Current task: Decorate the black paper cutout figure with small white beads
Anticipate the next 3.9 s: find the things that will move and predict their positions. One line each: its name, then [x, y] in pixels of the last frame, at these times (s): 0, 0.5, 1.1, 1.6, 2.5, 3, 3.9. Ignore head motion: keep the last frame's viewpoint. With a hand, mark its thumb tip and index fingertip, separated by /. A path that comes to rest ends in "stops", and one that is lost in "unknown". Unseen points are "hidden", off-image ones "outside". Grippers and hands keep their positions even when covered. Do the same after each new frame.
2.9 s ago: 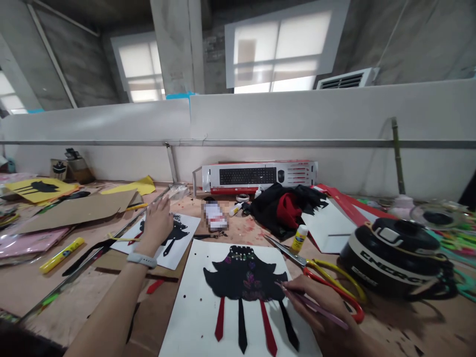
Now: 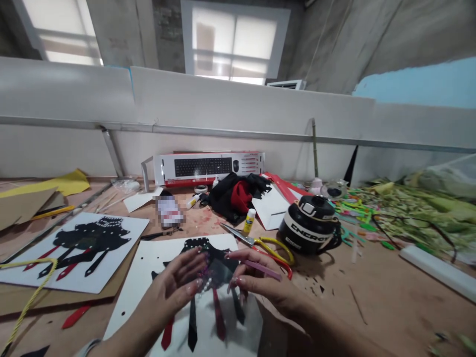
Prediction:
pink tweezers: [260, 268] [258, 281] [248, 291] [258, 272] [255, 300] [259, 306] [266, 286]
clear plastic sheet of white beads: [216, 274] [221, 307] [212, 302] [216, 310] [217, 309] [217, 314] [223, 301]
left hand: [197, 287]/[201, 253] [217, 310]/[214, 319] [211, 329]/[217, 321] [206, 299]/[209, 307] [208, 296]/[210, 302] [207, 307]/[213, 312] [207, 300]/[212, 301]
right hand: [237, 282]/[229, 257] [233, 284]/[225, 267] [225, 297]/[220, 284] [253, 261]/[234, 256] [234, 297]/[229, 289] [236, 306]/[229, 300] [245, 284]/[240, 280]

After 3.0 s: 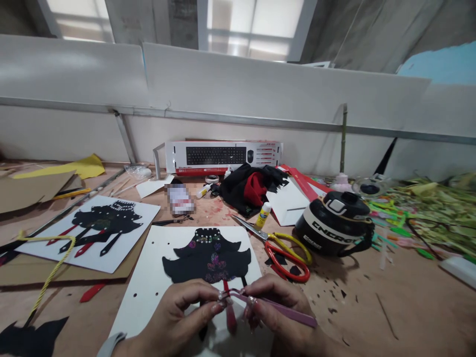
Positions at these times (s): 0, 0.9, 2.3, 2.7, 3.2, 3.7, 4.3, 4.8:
pink tweezers: [279, 309] [289, 290] [274, 300] [276, 303] [270, 301] [275, 306] [261, 311] [263, 277]
clear plastic sheet of white beads: [231, 311] [238, 298] [236, 306] [235, 304] [238, 328] [238, 330] [238, 335] [244, 324]
left hand: [220, 303]/[225, 308] [220, 295]/[225, 296] [225, 300]/[224, 304] [228, 300]/[227, 304] [231, 320]/[234, 326] [229, 319]/[232, 327] [225, 343]/[242, 341] [222, 307]/[229, 312]
right hand: [253, 306]/[244, 298] [264, 284]/[257, 279] [250, 302]/[245, 291] [250, 306]/[244, 299] [249, 301]/[236, 299] [244, 302]/[245, 318] [236, 319]/[244, 326] [262, 277]/[257, 283]

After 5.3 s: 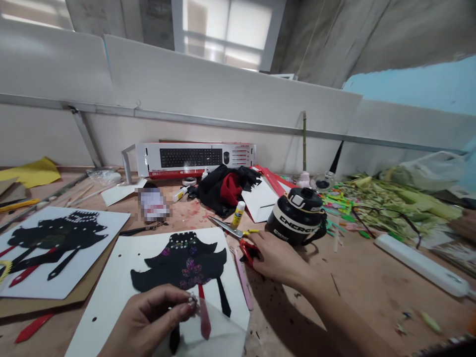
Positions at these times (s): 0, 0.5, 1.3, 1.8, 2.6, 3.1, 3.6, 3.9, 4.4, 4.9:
scissors with red and yellow handles: [244, 239] [243, 241] [244, 234] [240, 242] [227, 260] [220, 269] [218, 275] stops
clear plastic sheet of white beads: [211, 323] [208, 324] [205, 321] [197, 308] [185, 287] [183, 281] [180, 294] [180, 297] [183, 298] [181, 295]
left hand: [192, 305]/[191, 306] [191, 301]/[185, 284] [190, 302]/[194, 295] [188, 292]/[188, 289] [170, 260]/[172, 269] [163, 252]/[166, 260] [171, 267]/[175, 275] [174, 268]/[176, 275] [173, 269]/[177, 273] [169, 270]/[172, 279]
right hand: [258, 256]/[249, 244] [259, 250]/[252, 239] [255, 242]/[257, 237] [240, 254]/[242, 249] [232, 280]/[233, 266] [228, 289]/[235, 275] [224, 301]/[231, 279] [227, 299]/[236, 284] [230, 296]/[236, 285] [228, 304]/[235, 287]

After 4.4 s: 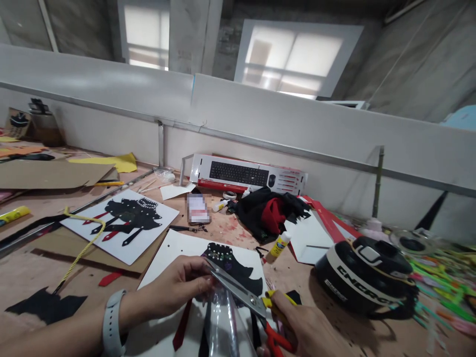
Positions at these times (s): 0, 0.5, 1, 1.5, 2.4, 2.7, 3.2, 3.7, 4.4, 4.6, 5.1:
scissors with red and yellow handles: [262, 308] [262, 311] [262, 313] [269, 299] [270, 294] [259, 305] [252, 315] stops
clear plastic sheet of white beads: [225, 315] [226, 310] [226, 311] [224, 296] [150, 213] hidden hidden hidden hidden hidden hidden
small cut strip of white beads: hidden hidden hidden hidden hidden hidden [203, 279] [206, 284] [207, 282] [210, 281] [214, 282]
left hand: [220, 280]/[219, 286] [219, 280]/[217, 290] [219, 280]/[219, 289] [210, 271]/[211, 270] [164, 205]/[157, 197] [185, 217]/[201, 231] [200, 254]/[219, 280] [204, 247]/[214, 286] [203, 241]/[213, 287] [202, 242]/[215, 284] [199, 241]/[217, 280]
right hand: [265, 339]/[274, 329] [263, 347]/[272, 331] [264, 345]/[268, 323] [269, 326]/[276, 310] [267, 317]/[275, 300] [263, 332]/[272, 315] [268, 339]/[267, 321] [274, 338]/[272, 332] [265, 340]/[273, 333] [263, 340]/[270, 327] [262, 345]/[271, 330]

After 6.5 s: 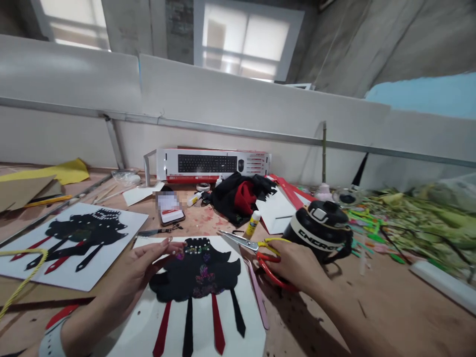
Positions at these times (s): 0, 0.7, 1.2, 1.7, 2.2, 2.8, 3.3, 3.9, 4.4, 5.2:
pink tweezers: [257, 295] [258, 292] [239, 294] [218, 329] [224, 317] [226, 276] [222, 275] [222, 277] [211, 280] [231, 270]
small cut strip of white beads: [178, 249] [186, 256] [207, 284] [211, 326] [206, 296] [195, 261] [191, 257] stops
left hand: [173, 238]/[181, 246] [177, 246]/[184, 245] [198, 283]/[194, 250] [211, 328]/[209, 273] [206, 291]/[201, 262] [169, 245]/[187, 253] [183, 255]/[190, 255] stops
right hand: [270, 257]/[268, 251] [261, 280]/[262, 281] [247, 291]/[234, 260] outside/[210, 307] [223, 352]/[218, 285] [209, 275]/[201, 266] [209, 270]/[202, 265] [208, 273]/[197, 265] [212, 277]/[198, 271] [211, 268]/[201, 261]

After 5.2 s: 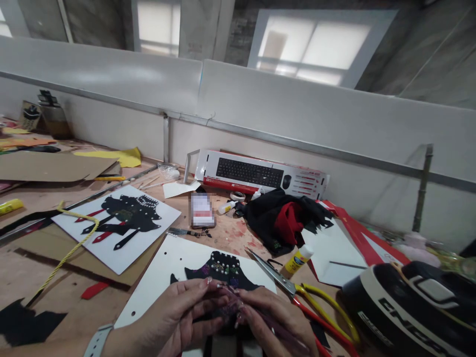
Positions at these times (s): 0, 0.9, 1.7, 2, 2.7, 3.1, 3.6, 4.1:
pink tweezers: [269, 322] [248, 258] [240, 263] [241, 264] [241, 264] [240, 263] [240, 263] [248, 260]
small cut strip of white beads: [219, 286] [226, 317] [227, 320] [225, 307] hidden hidden hidden hidden
left hand: [213, 278]/[223, 284] [225, 307]/[236, 328] [228, 311]/[236, 334] [221, 288]/[230, 303] [197, 249]/[216, 248] stops
right hand: [244, 310]/[235, 297] [231, 251]/[228, 248] [225, 257]/[219, 254] [225, 257]/[220, 254] [226, 256]/[220, 255] [226, 257]/[221, 255] [226, 257]/[220, 254] [233, 251]/[228, 249]

